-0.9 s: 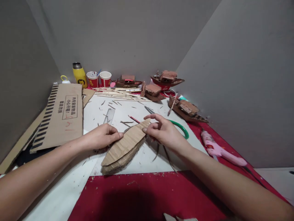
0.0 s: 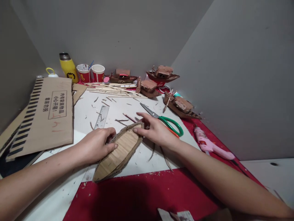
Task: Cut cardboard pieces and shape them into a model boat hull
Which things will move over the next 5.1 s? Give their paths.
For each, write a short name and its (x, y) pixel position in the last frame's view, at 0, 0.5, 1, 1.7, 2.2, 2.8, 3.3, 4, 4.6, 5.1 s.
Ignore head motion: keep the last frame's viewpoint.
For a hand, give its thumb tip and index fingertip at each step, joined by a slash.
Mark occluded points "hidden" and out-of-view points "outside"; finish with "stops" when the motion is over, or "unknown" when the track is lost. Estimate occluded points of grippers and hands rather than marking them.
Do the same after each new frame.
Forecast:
cardboard boat hull: (122, 157) (124, 161) (123, 157) (126, 153) (140, 129) (131, 125) (120, 125) (134, 162) (135, 156) (135, 156)
flat leaf-shaped cardboard piece: (119, 153) (122, 160) (121, 156) (124, 152) (140, 129) (131, 126) (119, 124) (133, 162) (132, 157) (133, 157)
left hand: (116, 145)/(113, 145) (131, 149)/(132, 137) (129, 145)/(130, 135) (129, 142)/(131, 135) (123, 141)/(124, 131) (118, 126)/(118, 125) (106, 113)/(106, 111) (128, 135)/(130, 131) (125, 132)/(129, 129) (124, 130)/(127, 131)
right hand: (135, 129)/(134, 115) (135, 132)/(134, 122) (136, 134)/(134, 127) (139, 126)/(138, 130) (154, 115)/(152, 115) (148, 121)/(144, 114) (136, 129)/(131, 120) (128, 139)/(125, 140) (130, 132)/(133, 133) (130, 131)/(132, 132)

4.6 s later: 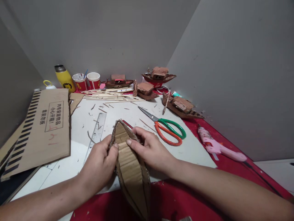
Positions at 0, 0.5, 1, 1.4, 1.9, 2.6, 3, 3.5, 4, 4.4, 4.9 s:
cardboard boat hull: (131, 168) (132, 168) (130, 160) (121, 170) (123, 178) (121, 162) (130, 135) (130, 136) (124, 121) (137, 172) (133, 160)
flat leaf-shaped cardboard piece: (130, 168) (131, 168) (129, 160) (120, 171) (122, 178) (119, 162) (129, 135) (129, 135) (124, 121) (134, 170) (133, 159)
right hand: (127, 141)/(130, 142) (126, 140)/(129, 140) (128, 131)/(130, 132) (124, 137)/(123, 134) (123, 138)/(124, 137) (125, 142)/(126, 131) (135, 124)/(135, 112) (130, 132)/(132, 121) (145, 115)/(147, 99) (130, 163)/(123, 150) (125, 144)/(125, 146)

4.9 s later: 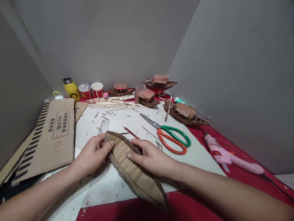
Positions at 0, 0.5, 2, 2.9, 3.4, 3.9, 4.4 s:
cardboard boat hull: (135, 170) (137, 179) (131, 182) (132, 178) (128, 161) (128, 158) (131, 167)
flat leaf-shaped cardboard piece: (135, 169) (137, 178) (131, 182) (131, 178) (128, 162) (128, 159) (131, 167)
left hand: (117, 142)/(120, 142) (121, 149)/(127, 151) (123, 148)/(127, 153) (127, 150)/(131, 154) (130, 147)/(125, 150) (132, 139)/(129, 142) (134, 130)/(134, 130)
right hand: (127, 153)/(127, 155) (126, 151)/(125, 156) (125, 150)/(126, 155) (126, 150)/(121, 149) (134, 147)/(128, 145) (134, 139)/(129, 138) (136, 132)/(131, 129)

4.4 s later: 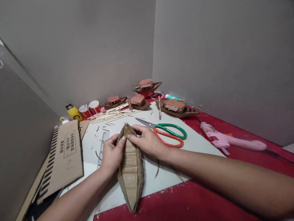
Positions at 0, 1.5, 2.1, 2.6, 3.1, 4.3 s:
cardboard boat hull: (130, 168) (128, 169) (123, 158) (126, 155) (120, 147) (131, 168)
flat leaf-shaped cardboard piece: (130, 168) (128, 169) (123, 158) (126, 155) (121, 147) (130, 164)
left hand: (127, 135)/(129, 135) (126, 139)/(128, 140) (116, 132)/(117, 134) (124, 138)/(124, 135) (117, 133)/(114, 131) (127, 168)/(129, 154)
right hand: (129, 137)/(125, 135) (130, 137)/(127, 139) (124, 144)/(124, 145) (132, 154)/(122, 148) (128, 158)/(121, 145) (138, 167)/(143, 167)

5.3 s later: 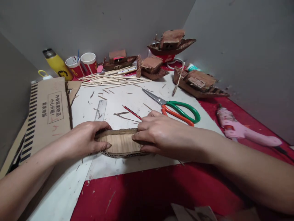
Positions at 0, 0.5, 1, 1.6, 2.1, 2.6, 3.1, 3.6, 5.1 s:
cardboard boat hull: (123, 144) (120, 147) (118, 146) (122, 143) (131, 150) (129, 151) (131, 153) (130, 155) (137, 163)
flat leaf-shaped cardboard piece: (123, 144) (119, 145) (117, 145) (121, 140) (131, 150) (129, 151) (130, 153) (130, 155) (137, 162)
left hand: (110, 145)/(113, 135) (110, 145)/(111, 140) (107, 140)/(106, 142) (105, 132)/(106, 136) (114, 117)/(112, 102) (120, 121)/(124, 119) (119, 117)/(124, 119) (119, 116)/(122, 120) (112, 111)/(126, 116)
right hand: (142, 149)/(141, 144) (129, 147)/(132, 150) (132, 146)/(132, 149) (132, 146)/(125, 136) (124, 134)/(115, 128) (121, 130)/(117, 131) (122, 129)/(120, 130) (122, 129)/(117, 132) (119, 132)/(108, 125)

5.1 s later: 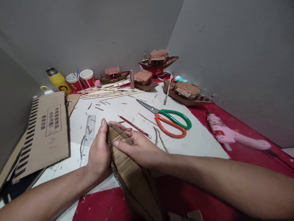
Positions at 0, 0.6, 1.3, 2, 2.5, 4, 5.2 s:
cardboard boat hull: (131, 173) (124, 166) (120, 181) (118, 175) (118, 176) (118, 173) (117, 168)
flat leaf-shaped cardboard piece: (131, 172) (123, 165) (118, 181) (117, 175) (118, 176) (117, 173) (116, 168)
left hand: (107, 122)/(121, 126) (98, 110)/(115, 120) (122, 122)/(135, 125) (121, 127)/(138, 140) (122, 129)/(134, 138) (120, 124)/(136, 137) (124, 131)/(124, 128)
right hand: (114, 142)/(104, 135) (118, 137)/(121, 144) (128, 143)/(120, 142) (128, 137)/(123, 132) (127, 138)/(123, 136) (129, 135)/(127, 134) (126, 124)/(127, 130)

